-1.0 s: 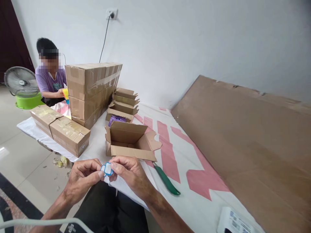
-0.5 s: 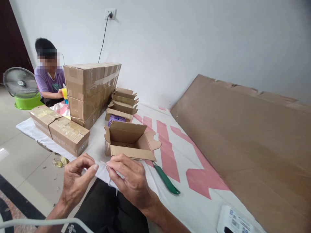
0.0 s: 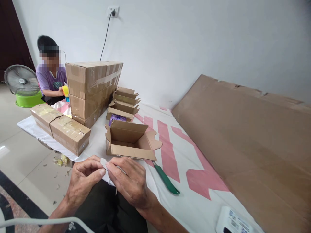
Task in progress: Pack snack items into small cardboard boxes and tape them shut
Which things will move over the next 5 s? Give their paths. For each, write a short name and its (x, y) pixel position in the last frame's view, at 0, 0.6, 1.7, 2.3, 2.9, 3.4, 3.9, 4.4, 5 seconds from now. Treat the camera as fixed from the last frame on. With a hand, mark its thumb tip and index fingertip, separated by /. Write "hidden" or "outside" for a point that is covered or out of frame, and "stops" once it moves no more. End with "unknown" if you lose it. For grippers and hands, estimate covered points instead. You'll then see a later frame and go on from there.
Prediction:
small blue-bordered white label sheet: (104, 166) (105, 166) (105, 167) (105, 174) (108, 174) (106, 176) (107, 175) (108, 176) (109, 170)
left hand: (106, 170)/(105, 172) (106, 170)/(105, 175) (104, 170)/(102, 176) (105, 176)/(103, 181) (104, 177)/(104, 170) (103, 168)/(104, 178) (103, 167)/(104, 179) (105, 169)/(105, 168) (106, 173)/(112, 173)
right hand: (110, 166)/(105, 167) (111, 167)/(104, 167) (111, 169)/(104, 172) (110, 172)/(108, 180) (110, 169)/(111, 178) (112, 169)/(106, 175) (106, 177)/(108, 184) (110, 175)/(110, 187) (111, 171)/(112, 188)

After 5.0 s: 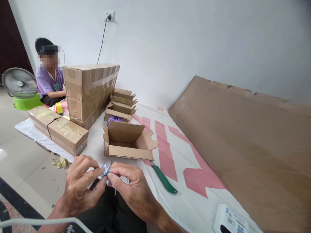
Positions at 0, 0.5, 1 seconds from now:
small blue-bordered white label sheet: (105, 170) (105, 170) (110, 166)
left hand: (103, 174)/(109, 173) (100, 171)/(108, 175) (89, 153)/(88, 161)
right hand: (107, 172)/(108, 188) (109, 172)/(109, 186) (112, 165)/(116, 178)

